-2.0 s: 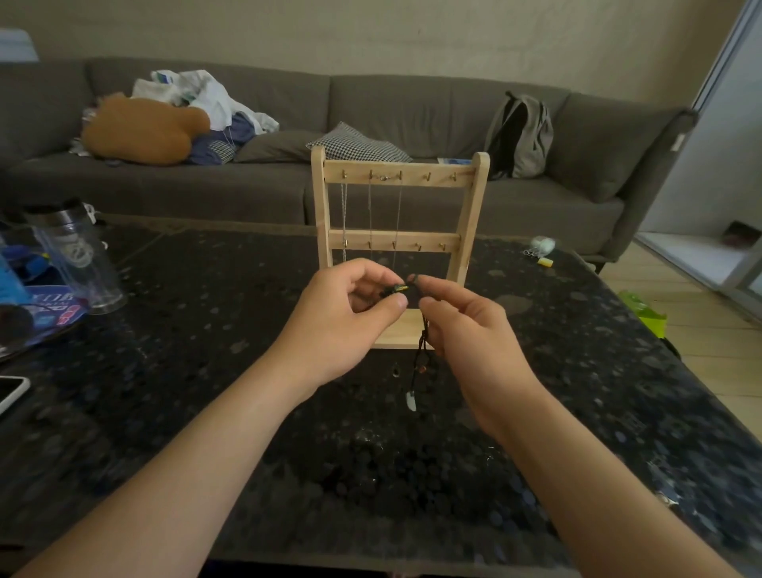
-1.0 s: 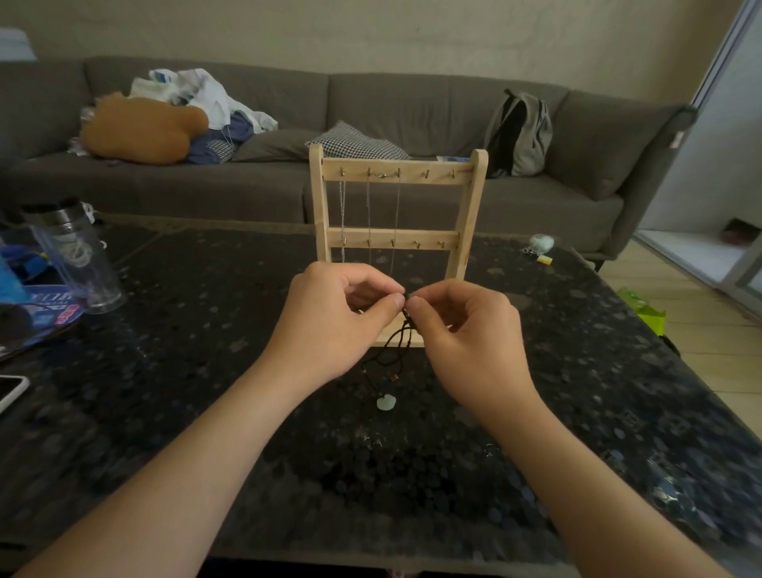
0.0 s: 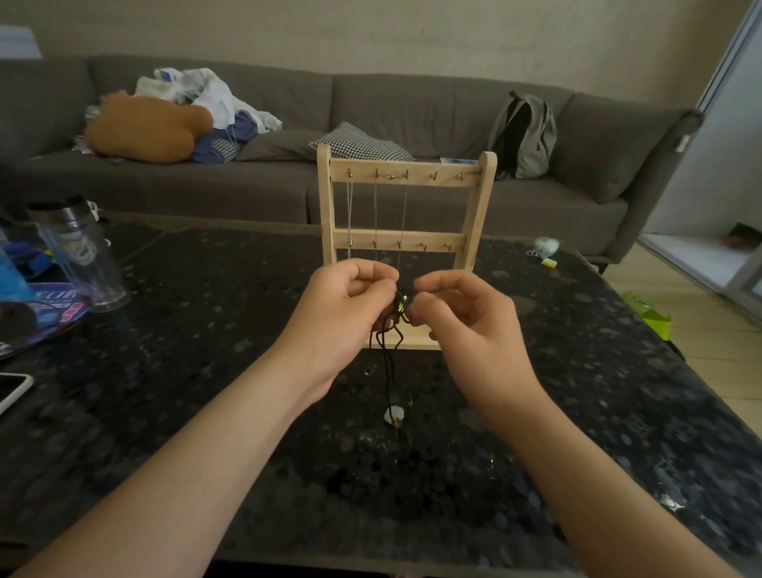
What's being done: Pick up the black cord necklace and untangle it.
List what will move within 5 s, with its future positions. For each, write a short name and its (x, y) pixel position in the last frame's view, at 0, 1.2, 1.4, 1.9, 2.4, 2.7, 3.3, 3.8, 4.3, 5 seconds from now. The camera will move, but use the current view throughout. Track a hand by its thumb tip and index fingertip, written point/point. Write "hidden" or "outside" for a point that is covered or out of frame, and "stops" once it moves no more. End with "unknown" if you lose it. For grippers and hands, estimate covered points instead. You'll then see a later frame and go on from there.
black cord necklace with pendants: (388, 341) (409, 343) (407, 340) (415, 338) (407, 339) (411, 343) (412, 339) (405, 336) (413, 334) (403, 331)
left hand: (388, 283)/(398, 274) (407, 297)/(418, 308) (405, 294)/(415, 305) (410, 285)/(424, 302) (390, 288)/(401, 289) (398, 289)/(404, 286) (400, 296)/(406, 288) (397, 281)/(410, 281) (383, 269)/(396, 279) (398, 295)/(399, 277)
right hand: (421, 296)/(414, 288) (432, 294)/(403, 305) (433, 291)/(415, 293) (430, 299)/(434, 285) (412, 309)/(411, 288) (418, 304)/(413, 295) (419, 304)/(420, 280) (415, 298)/(408, 279) (423, 294)/(418, 277) (415, 309)/(421, 282)

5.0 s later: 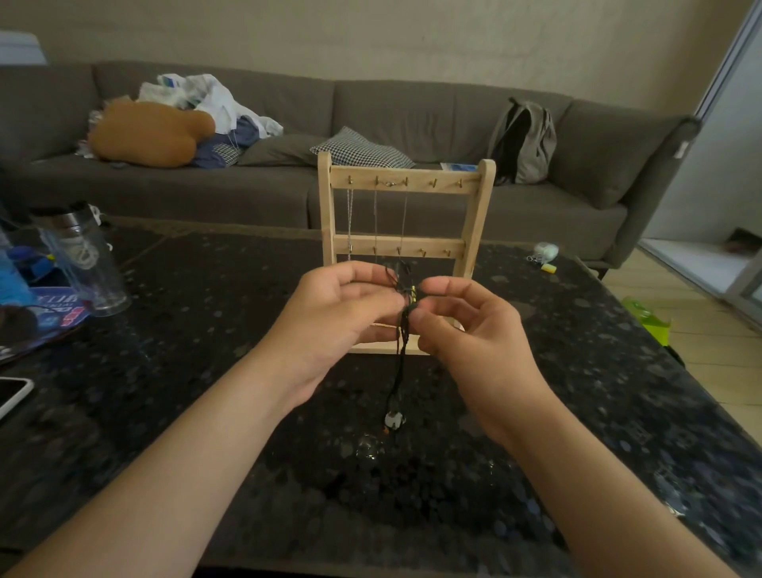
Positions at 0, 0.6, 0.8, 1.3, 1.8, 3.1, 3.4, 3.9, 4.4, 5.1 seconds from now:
black cord necklace with pendants: (402, 337) (408, 342) (416, 342) (421, 344) (415, 339) (397, 338) (398, 337) (408, 338) (398, 337) (397, 342)
left hand: (397, 301)/(399, 284) (392, 301)/(394, 280) (385, 298)/(388, 274) (405, 313)/(412, 310) (405, 311)/(410, 293) (368, 284)/(384, 290) (370, 293)/(405, 311) (400, 289)/(413, 286) (402, 282)/(412, 294) (403, 306)/(412, 323)
right hand: (414, 315)/(421, 289) (414, 319)/(422, 290) (421, 313)/(426, 292) (426, 312)/(424, 295) (427, 311)/(417, 302) (428, 302)/(414, 304) (427, 297)/(411, 300) (430, 296)/(412, 302) (433, 296)/(432, 277) (438, 301)/(434, 294)

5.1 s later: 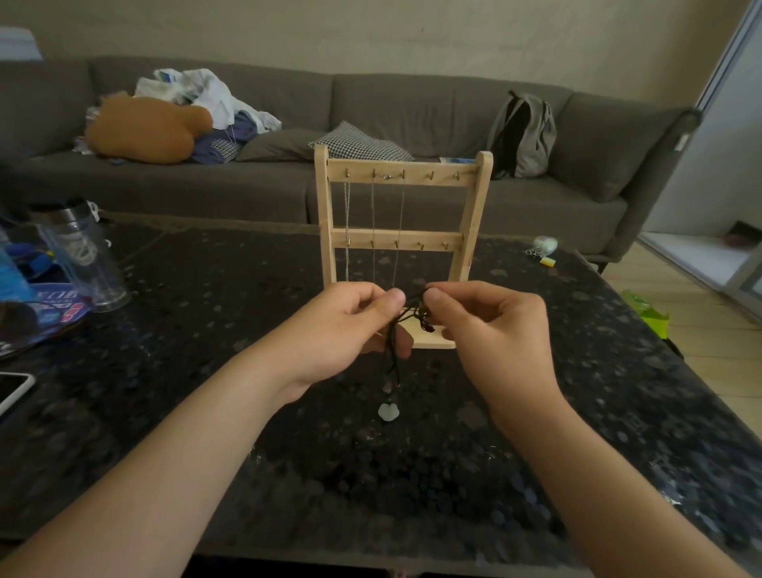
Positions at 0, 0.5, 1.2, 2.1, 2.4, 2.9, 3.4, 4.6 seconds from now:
black cord necklace with pendants: (394, 334) (416, 328) (424, 322) (427, 308) (415, 302) (402, 321) (396, 328) (412, 306)
left hand: (400, 298)/(409, 315) (395, 341)/(408, 344) (374, 339)/(401, 332) (383, 312)/(404, 320) (383, 294)/(397, 300) (385, 294)/(403, 320) (386, 299)/(401, 328) (396, 314)/(386, 332)
right hand: (435, 293)/(432, 286) (480, 277)/(468, 278) (514, 266)/(499, 261) (510, 263)/(489, 262) (479, 273)/(472, 282) (424, 304)/(404, 316) (413, 320)/(406, 317) (475, 277)/(467, 281)

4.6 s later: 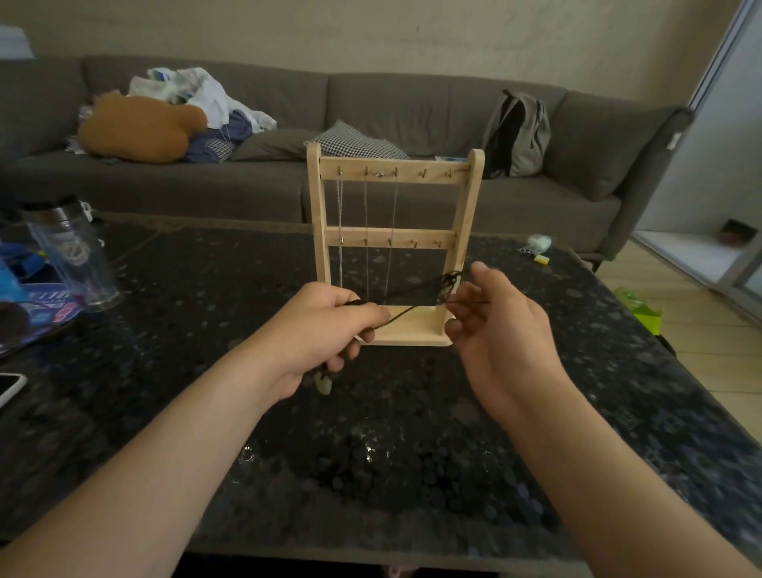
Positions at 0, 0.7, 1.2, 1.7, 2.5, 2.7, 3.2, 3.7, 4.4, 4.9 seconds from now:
black cord necklace with pendants: (405, 303) (389, 313) (395, 310) (403, 320) (417, 327) (411, 339) (404, 334) (405, 326) (421, 337) (397, 313)
left hand: (388, 311)/(379, 330) (396, 319)/(379, 330) (390, 325)/(393, 324) (393, 327)/(411, 322) (404, 326)/(416, 336) (372, 298)/(391, 317) (386, 319)/(382, 325) (390, 319)/(403, 327) (385, 311)/(376, 314) (381, 316)/(387, 295)
right hand: (467, 274)/(459, 278) (447, 296)/(429, 276) (438, 288)/(480, 228) (440, 289)/(501, 230) (445, 291)/(474, 225) (463, 296)/(490, 243) (465, 288)/(483, 245) (472, 288)/(534, 212) (460, 286)/(527, 219) (459, 286)/(475, 237)

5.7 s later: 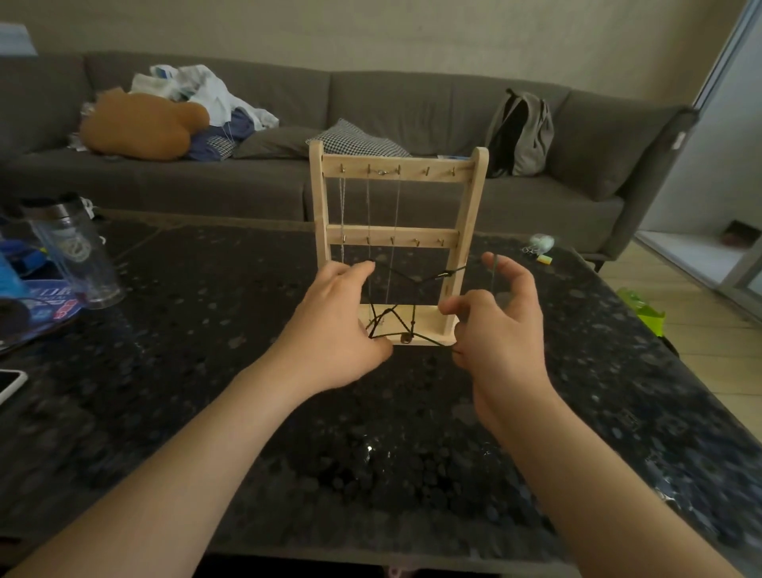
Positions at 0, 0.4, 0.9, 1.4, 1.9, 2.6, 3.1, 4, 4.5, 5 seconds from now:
black cord necklace with pendants: (395, 319) (398, 323) (395, 326) (390, 320) (389, 336) (401, 337) (389, 336) (370, 338) (370, 335) (376, 338)
left hand: (389, 340)/(374, 253) (386, 325)/(362, 248) (388, 280)/(361, 261) (393, 272)/(364, 279) (381, 249)/(382, 286) (355, 334)/(348, 272) (375, 281)/(323, 213) (365, 249)/(397, 256) (371, 257)/(412, 271) (387, 294)/(398, 269)
right hand: (471, 291)/(486, 249) (496, 267)/(459, 264) (477, 273)/(436, 327) (396, 337)/(391, 307) (420, 292)/(423, 305) (465, 282)/(485, 270) (427, 325)/(433, 325) (418, 347)/(397, 338) (403, 320)/(382, 304) (415, 300)/(401, 304)

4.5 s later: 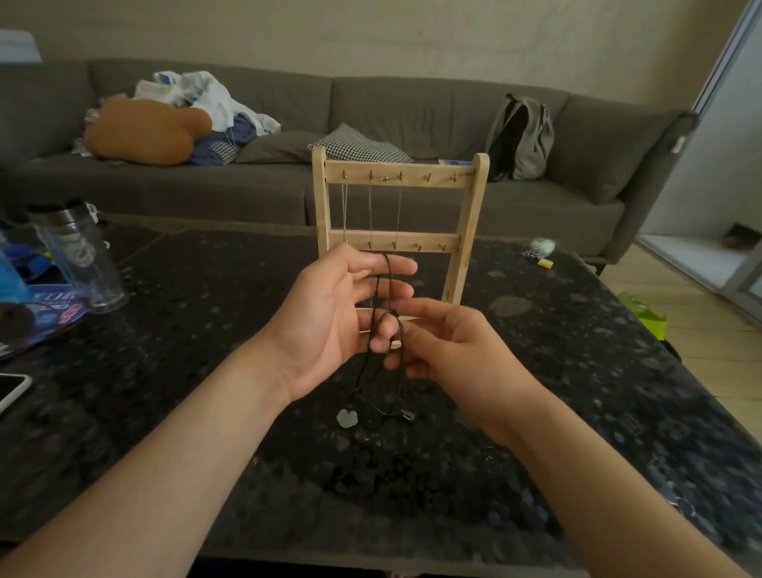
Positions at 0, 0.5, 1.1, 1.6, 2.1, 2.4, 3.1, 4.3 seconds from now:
black cord necklace with pendants: (373, 340) (378, 343) (386, 348) (381, 342) (395, 346) (394, 352) (374, 338) (360, 343)
left hand: (373, 262)/(414, 276) (389, 299)/(400, 274) (402, 321)/(405, 282) (386, 308)/(388, 277) (395, 295)/(418, 297) (416, 317)/(418, 316) (375, 302)/(375, 284) (294, 224)/(354, 309)
right hand: (405, 325)/(384, 309) (417, 304)/(403, 308) (412, 311)/(403, 310) (434, 305)/(423, 309) (431, 307)/(417, 309) (428, 305)/(414, 312) (454, 284)/(435, 287) (396, 330)/(374, 339)

